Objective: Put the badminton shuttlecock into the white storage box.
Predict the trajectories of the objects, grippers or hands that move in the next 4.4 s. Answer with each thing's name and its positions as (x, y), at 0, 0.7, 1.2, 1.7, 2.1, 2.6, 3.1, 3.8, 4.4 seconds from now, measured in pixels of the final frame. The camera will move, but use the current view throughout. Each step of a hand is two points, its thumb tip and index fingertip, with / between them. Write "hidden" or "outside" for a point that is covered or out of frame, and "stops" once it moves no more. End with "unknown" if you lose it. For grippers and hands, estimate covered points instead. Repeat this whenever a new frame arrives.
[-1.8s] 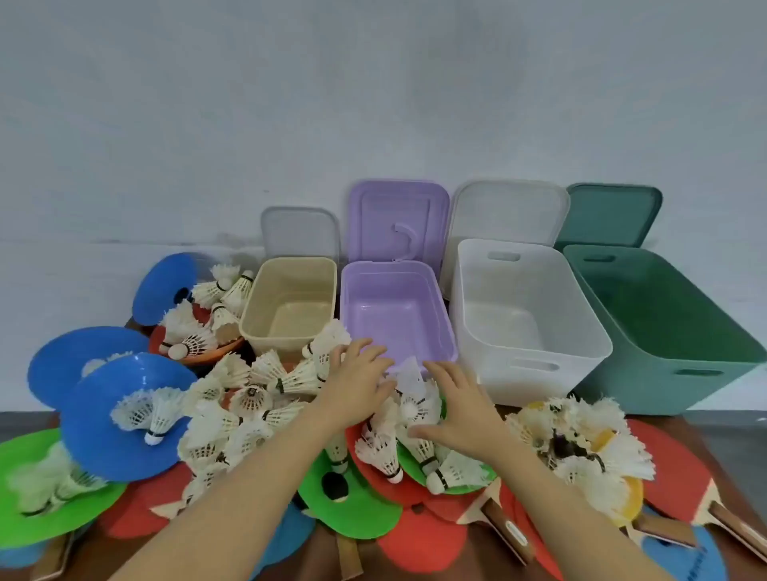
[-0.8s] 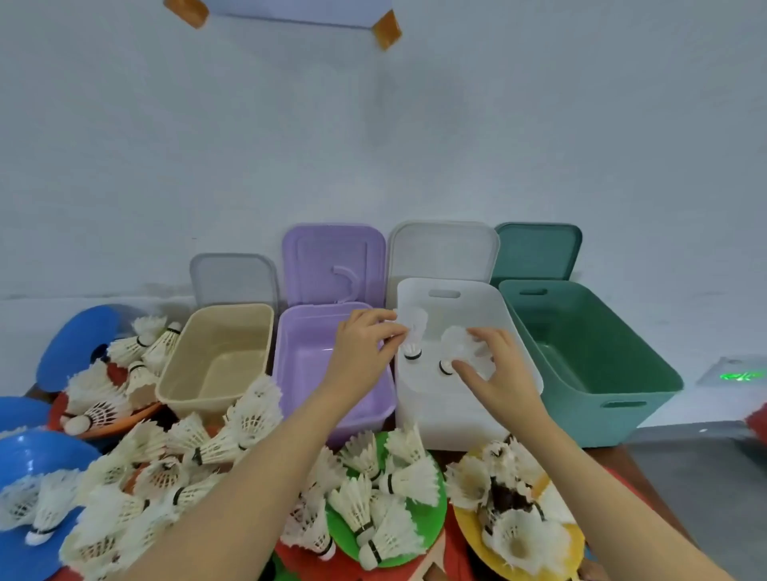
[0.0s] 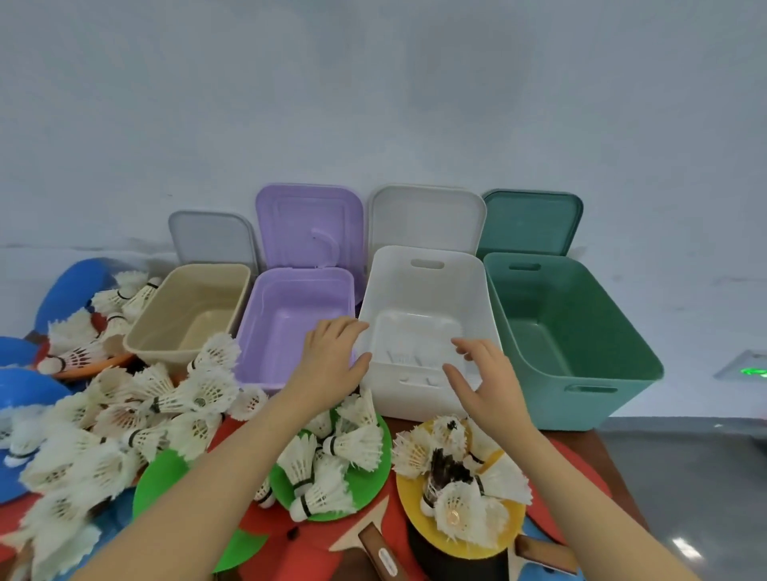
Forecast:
white feather shuttlecock: (356, 447) (367, 449) (382, 372) (401, 305) hidden hidden hidden hidden hidden
white feather shuttlecock: (460, 510) (464, 511) (479, 435) (466, 325) hidden hidden hidden hidden hidden
black feather shuttlecock: (442, 476) (442, 476) (442, 476) (442, 476) (442, 476) (451, 478) (440, 420) (404, 318) (396, 335)
white feather shuttlecock: (503, 480) (503, 480) (503, 480) (503, 480) (503, 480) (503, 480) (498, 442) (462, 331) hidden
left hand: (370, 348)/(367, 319) (371, 466)/(373, 414) (384, 396)/(375, 352) (407, 306)/(399, 263) (409, 365)/(410, 336) (451, 499)/(450, 480) (443, 442)/(442, 439) (406, 305)/(409, 299) (412, 387)/(416, 374)
right hand: (443, 364)/(449, 340) (444, 522)/(452, 482) (462, 434)/(475, 404) (450, 329)/(471, 297) (481, 374)/(481, 354) (513, 471)/(514, 453) (511, 441)/(507, 425) (468, 312)/(463, 300) (477, 402)/(480, 387)

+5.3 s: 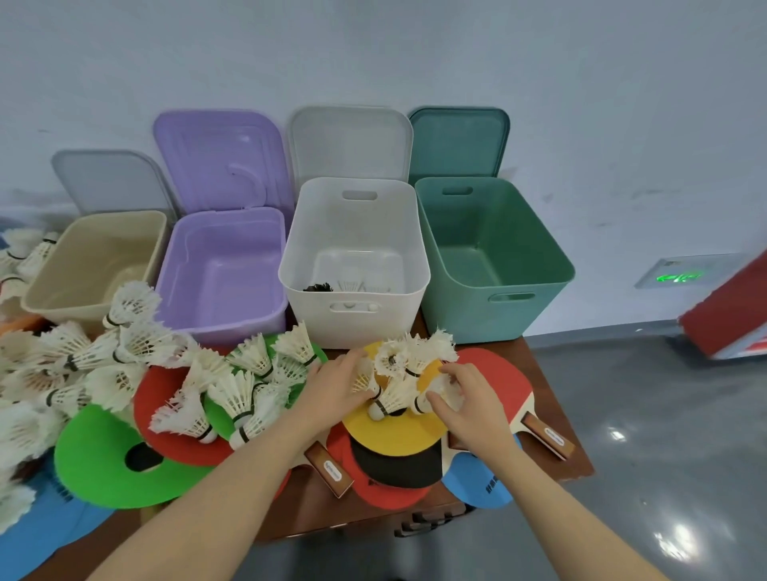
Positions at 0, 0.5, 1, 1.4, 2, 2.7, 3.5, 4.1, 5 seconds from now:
white feather shuttlecock: (364, 375) (347, 308) (337, 273) hidden hidden hidden hidden hidden hidden
white feather shuttlecock: (440, 393) (427, 314) (393, 270) hidden hidden hidden hidden hidden hidden
white feather shuttlecock: (392, 358) (392, 358) (392, 358) (392, 358) (392, 366) (393, 357) (338, 244) hidden hidden
white feather shuttlecock: (394, 398) (394, 398) (394, 398) (394, 398) (400, 398) (438, 376) (394, 239) hidden hidden
left hand: (377, 388)/(366, 347) (357, 317)/(340, 277) (341, 249)/(320, 203) (356, 296)/(357, 269) (400, 374)/(392, 334) (408, 365)/(392, 335) (345, 244)/(339, 203) (387, 274)/(386, 254) (424, 351)/(422, 354)
right hand: (426, 389)/(436, 367) (415, 312)/(428, 290) (381, 247)/(400, 215) (422, 283)/(424, 267) (422, 387)/(414, 371) (460, 371)/(451, 359) (409, 225)/(401, 215) (447, 278)/(442, 272) (466, 352)/(465, 353)

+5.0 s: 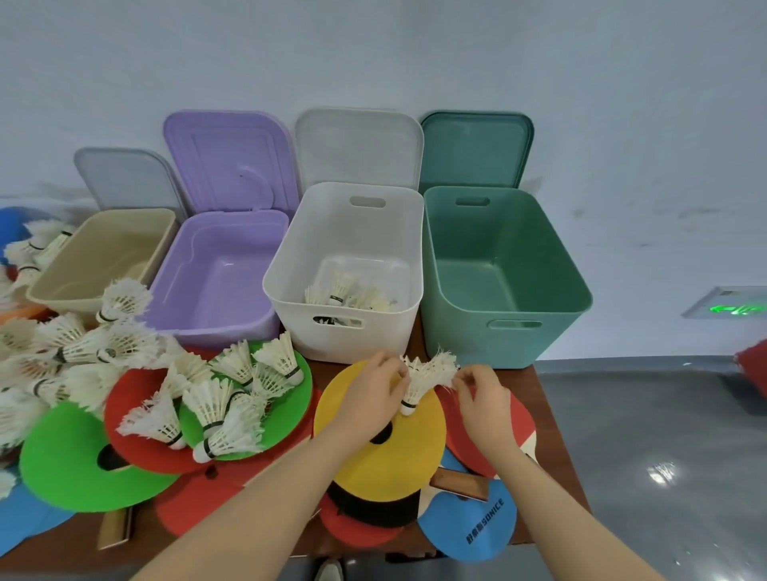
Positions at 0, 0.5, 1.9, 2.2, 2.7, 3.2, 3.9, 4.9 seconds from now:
frayed white feather shuttlecock: (423, 380) (400, 337) hidden hidden hidden hidden hidden hidden
white feather shuttlecock: (231, 437) (231, 437) (231, 437) (231, 437) (232, 434) (224, 381) hidden hidden
left hand: (408, 376)/(406, 379) (372, 338)/(370, 338) (243, 317)/(249, 300) (214, 377)/(226, 362) (240, 452)/(244, 385) (227, 391)/(225, 340) (288, 266)/(288, 219) (209, 387)/(222, 365)
right hand: (458, 381)/(456, 383) (443, 347)/(442, 345) (329, 317)/(323, 315) (276, 358)/(272, 334) (284, 365)/(279, 363) (294, 360)/(293, 360) (372, 275)/(373, 262) (254, 378)/(255, 371)

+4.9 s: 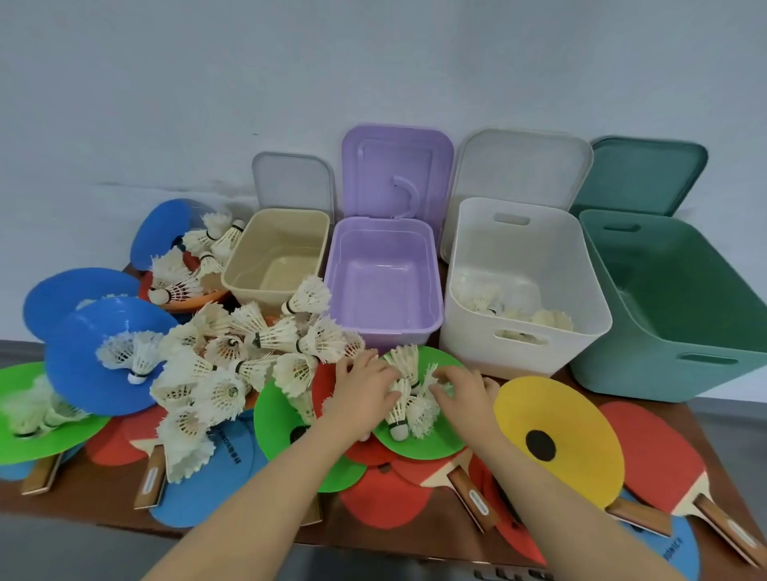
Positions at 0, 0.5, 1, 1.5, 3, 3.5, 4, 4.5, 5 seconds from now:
white feather shuttlecock: (401, 363) (407, 362) (440, 297) (502, 253) hidden hidden hidden hidden hidden
white feather shuttlecock: (433, 382) (462, 368) (508, 314) (570, 284) hidden hidden hidden hidden hidden
white feather shuttlecock: (398, 411) (398, 411) (398, 411) (398, 411) (431, 366) (459, 280) (509, 239) hidden hidden
white feather shuttlecock: (421, 414) (421, 414) (421, 414) (421, 414) (472, 396) (508, 307) (569, 245) hidden hidden
left hand: (403, 385)/(407, 365) (399, 374)/(405, 358) (441, 290)/(449, 282) (509, 250)/(515, 229) (430, 367)/(425, 369) (447, 283)/(441, 285) (492, 231)/(492, 221) (467, 253)/(462, 233) (347, 324)/(351, 301)
right hand: (434, 381)/(431, 374) (473, 378)/(468, 377) (530, 307)/(524, 305) (582, 270)/(576, 260) (463, 396)/(467, 377) (502, 313)/(509, 292) (556, 246)/(574, 221) (533, 266)/(534, 243) (391, 342)/(401, 314)

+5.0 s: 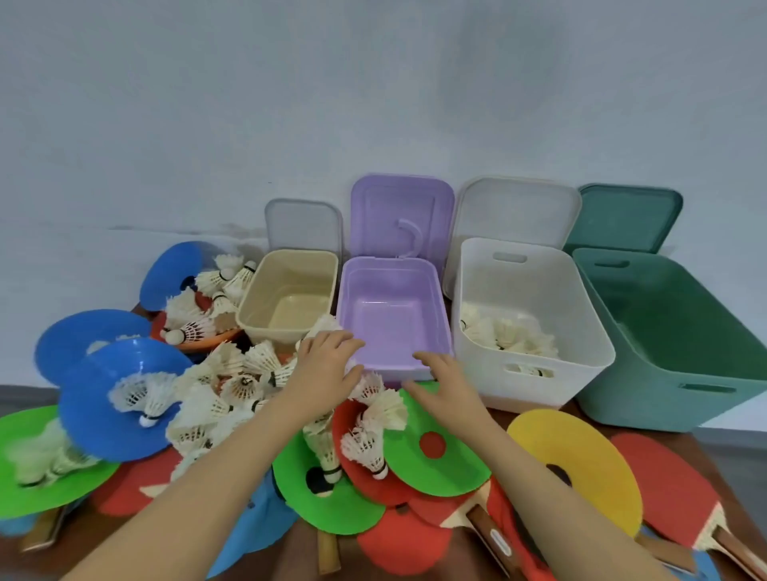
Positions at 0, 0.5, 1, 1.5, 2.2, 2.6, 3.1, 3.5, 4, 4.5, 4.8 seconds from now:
white feather shuttlecock: hidden (338, 380) (354, 350) (458, 271) hidden hidden hidden hidden hidden hidden hidden
white feather shuttlecock: (385, 412) (387, 405) (422, 386) (522, 294) hidden hidden hidden hidden hidden hidden hidden
white feather shuttlecock: (367, 388) (367, 388) (367, 388) (367, 388) (367, 388) (367, 388) (367, 388) (367, 388) (369, 395) (405, 329) (463, 286)
white feather shuttlecock: (364, 449) (364, 449) (364, 449) (364, 449) (364, 449) (364, 449) (364, 449) (359, 451) (422, 413) (453, 359) (505, 307)
left hand: (365, 363)/(365, 340) (348, 394)/(336, 343) (355, 370)/(348, 332) (464, 278)/(452, 239) (488, 270)/(485, 239) (442, 282)/(441, 249) (335, 381)/(342, 353) (333, 402)/(345, 375) (374, 391)/(380, 388) (400, 322)/(403, 325) (463, 276)/(461, 281)
right hand: (405, 380)/(412, 352) (381, 405)/(387, 382) (406, 389)/(417, 361) (510, 295)/(520, 270) (538, 279)/(546, 256) (490, 297)/(491, 281) (371, 412)/(381, 374) (337, 469)/(354, 415) (404, 418)/(423, 395) (434, 364)/(455, 343) (494, 302)/(508, 288)

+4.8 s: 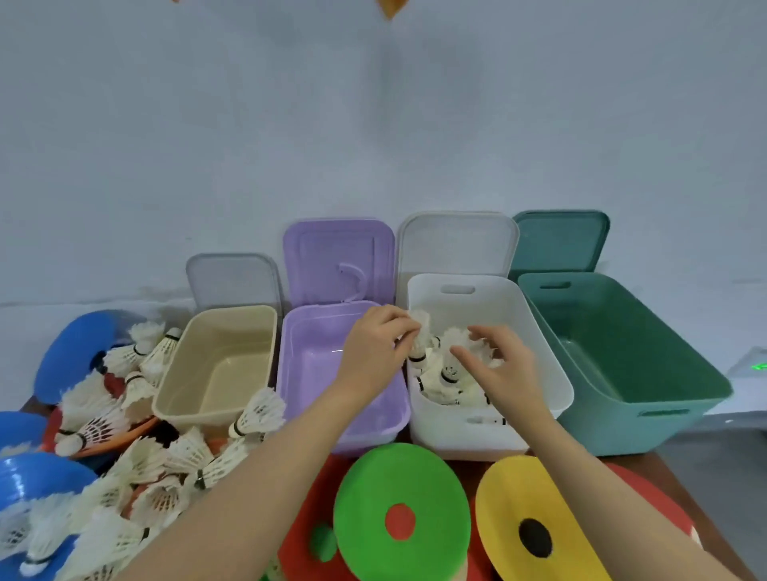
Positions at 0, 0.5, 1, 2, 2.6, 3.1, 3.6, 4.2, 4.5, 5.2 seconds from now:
white feather shuttlecock: (417, 334) (459, 308) hidden hidden hidden hidden hidden hidden hidden hidden
white feather shuttlecock: (464, 353) (501, 315) hidden hidden hidden hidden hidden hidden hidden hidden
white feather shuttlecock: (259, 413) (259, 413) (259, 413) (258, 403) (304, 401) (381, 344) (492, 308) hidden hidden hidden
white feather shuttlecock: (222, 465) (222, 465) (222, 465) (222, 465) (238, 456) (320, 357) (455, 301) hidden hidden hidden
left hand: (416, 327)/(415, 330) (462, 299)/(461, 290) (421, 324)/(416, 319) (214, 451)/(213, 422) (234, 463)/(239, 427) (316, 371)/(317, 345) (450, 309)/(445, 288) (431, 319)/(422, 300) (364, 354)/(358, 340) (190, 494)/(216, 452)
right hand: (452, 351)/(465, 333) (492, 310)/(504, 290) (470, 328)/(468, 312) (265, 408)/(264, 404) (311, 420)/(310, 419) (394, 361)/(392, 355) (502, 315)/(500, 308) (478, 323)/(471, 308) (430, 343)/(422, 333) (271, 476)/(281, 461)

